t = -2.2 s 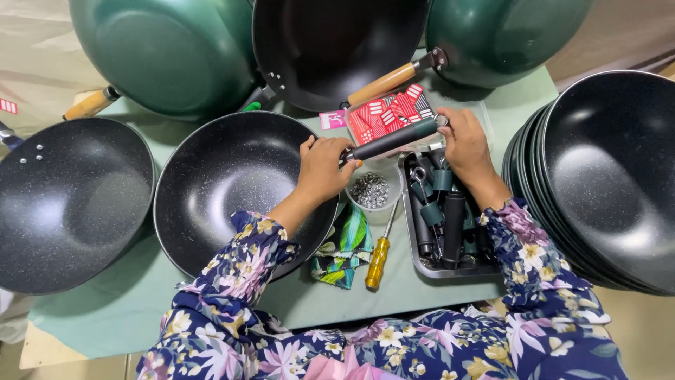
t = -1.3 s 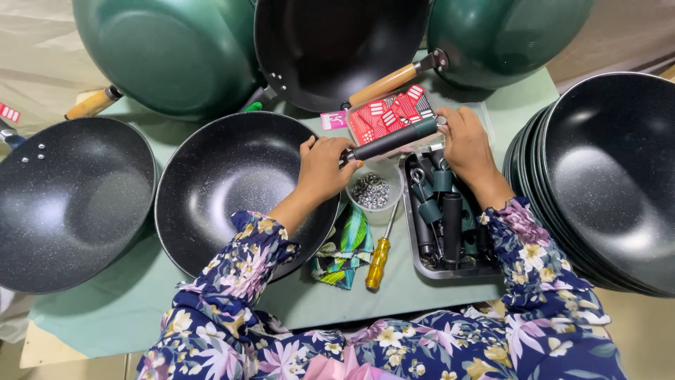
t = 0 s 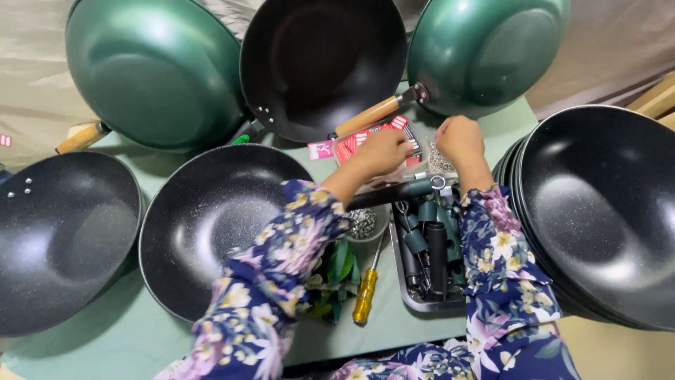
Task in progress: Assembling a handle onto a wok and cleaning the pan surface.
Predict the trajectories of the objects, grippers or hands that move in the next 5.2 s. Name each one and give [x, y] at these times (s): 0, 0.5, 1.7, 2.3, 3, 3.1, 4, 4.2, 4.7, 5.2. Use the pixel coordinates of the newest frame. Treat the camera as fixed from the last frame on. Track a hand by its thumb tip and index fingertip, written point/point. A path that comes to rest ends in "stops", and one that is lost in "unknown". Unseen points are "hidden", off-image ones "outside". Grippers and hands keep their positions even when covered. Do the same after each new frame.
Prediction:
red and white striped tag: hidden hidden hidden hidden hidden hidden [358, 143] [345, 157] [311, 187] [315, 219]
short silver ball chain: hidden hidden hidden [427, 123] [380, 123] [377, 131] hidden hidden [297, 165] [305, 180]
left hand: [411, 144]/[406, 151] [434, 139]/[433, 147] [430, 145]/[434, 141] [424, 136]/[429, 132] [371, 146]/[370, 143] [374, 149]/[371, 145] [352, 148]/[353, 130] [341, 159]/[335, 147] [315, 201]/[308, 177] [312, 220]/[315, 215]
right hand: [441, 138]/[438, 139] [437, 147]/[441, 150] [446, 128]/[442, 132] [435, 116]/[431, 114] [394, 118]/[390, 110] [392, 127]/[384, 120] [374, 132]/[368, 130] [353, 142]/[346, 138] [316, 159]/[307, 156] [318, 191]/[308, 183]

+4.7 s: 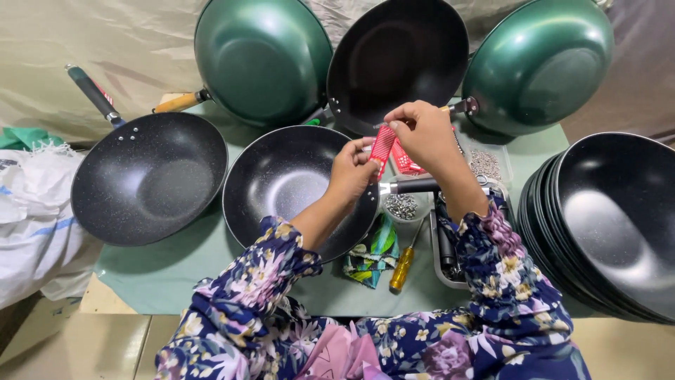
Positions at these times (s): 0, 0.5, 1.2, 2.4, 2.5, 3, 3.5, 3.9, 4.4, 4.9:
red and white striped tag: [382, 148] [376, 179] [377, 181] [383, 186] [383, 186] [376, 182] [369, 180] [379, 188] [382, 193] [382, 197]
short silver ball chain: [378, 126] [382, 138] [387, 160] hidden hidden hidden hidden [397, 159] [397, 159] [393, 163]
left hand: [381, 162]/[376, 143] [375, 178]/[376, 176] [370, 178]/[371, 155] [383, 175]/[389, 170] [383, 178]/[388, 172] [375, 173]/[379, 171] [366, 173]/[370, 172] [375, 182]/[380, 177] [376, 189]/[380, 169] [377, 188]/[381, 172]
right hand: [395, 122]/[387, 120] [391, 148]/[384, 142] [392, 166]/[388, 154] [389, 175]/[382, 158] [390, 176]/[381, 158] [390, 179]/[380, 160] [405, 156]/[401, 148] [404, 148]/[400, 143] [409, 145]/[405, 140] [402, 148]/[398, 144]

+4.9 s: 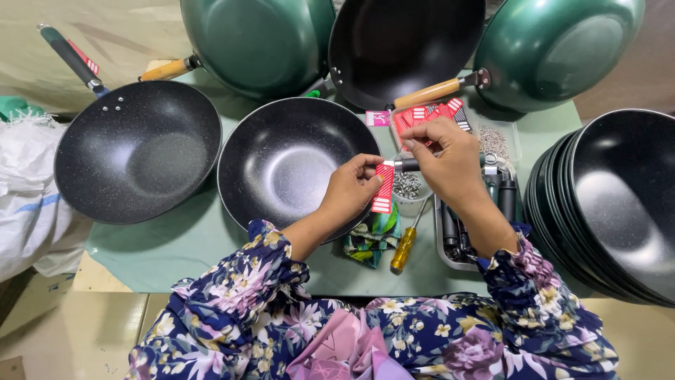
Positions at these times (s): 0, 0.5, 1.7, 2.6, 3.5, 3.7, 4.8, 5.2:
right hand: [407, 138]/[403, 134] [401, 142]/[398, 138] [394, 149]/[391, 145] [397, 146]/[395, 142] stops

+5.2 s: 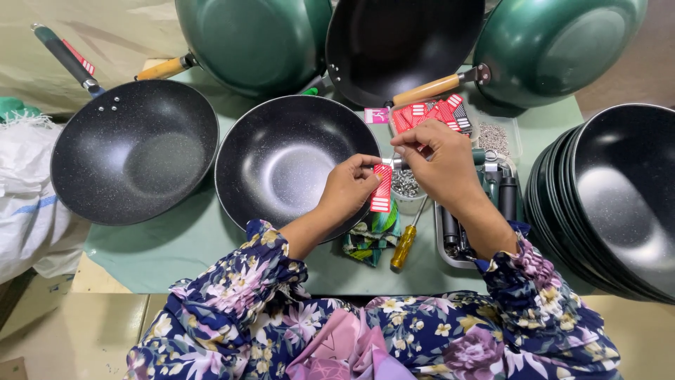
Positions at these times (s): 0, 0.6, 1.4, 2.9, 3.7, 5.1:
short silver ball chain: [391, 156] [391, 156] [386, 162] [379, 168] [377, 165] [497, 163]
left hand: [377, 177]/[379, 162] [378, 178]/[381, 164] [379, 178]/[381, 162] [374, 172]/[379, 156] [369, 168]/[376, 153] [489, 157]/[490, 154]
right hand: [397, 146]/[393, 142] [394, 145]/[392, 142] [394, 160]/[389, 155] [386, 168]/[385, 157] [381, 168]/[381, 157] [511, 150]/[513, 146]

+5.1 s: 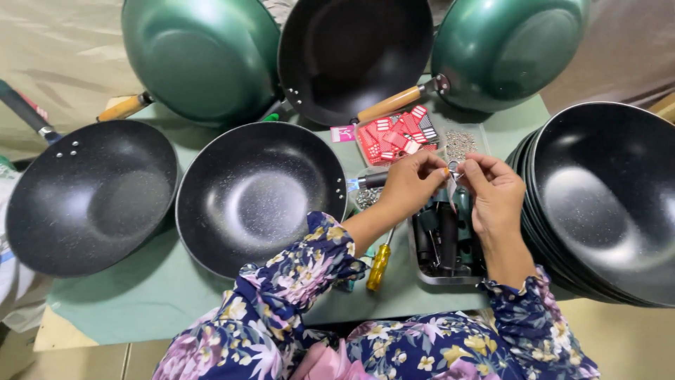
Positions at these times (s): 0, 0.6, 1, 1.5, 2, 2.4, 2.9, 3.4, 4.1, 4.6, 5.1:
left hand: [445, 171]/[446, 167] [453, 168]/[451, 168] [451, 167]/[448, 169] [454, 171]/[450, 171] [453, 165]/[448, 169] [453, 165]/[453, 166] [455, 167]/[461, 164] [460, 167]/[463, 163] [458, 167]/[461, 155] stops
right hand: [466, 161]/[469, 157] [460, 178]/[467, 165] [456, 176]/[464, 161] [456, 179]/[465, 161] [453, 174]/[455, 167] [458, 170]/[461, 165] [465, 169]/[463, 171] stops

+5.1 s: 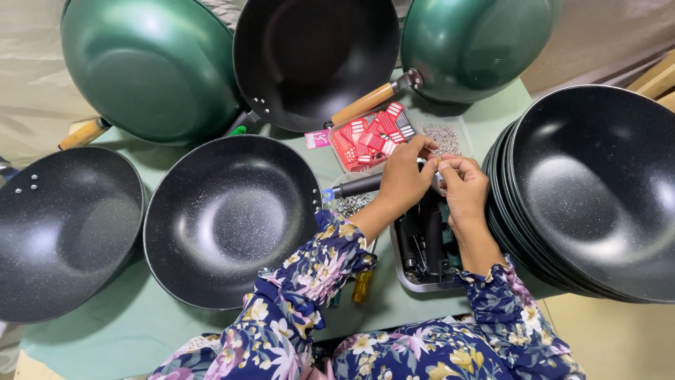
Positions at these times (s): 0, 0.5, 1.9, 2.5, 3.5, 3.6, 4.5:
left hand: [434, 163]/[435, 149] [433, 163]/[434, 149] [435, 163]/[433, 163] [433, 162]/[433, 162] [432, 162]/[434, 158] [432, 162]/[435, 155] [433, 163]/[430, 165]

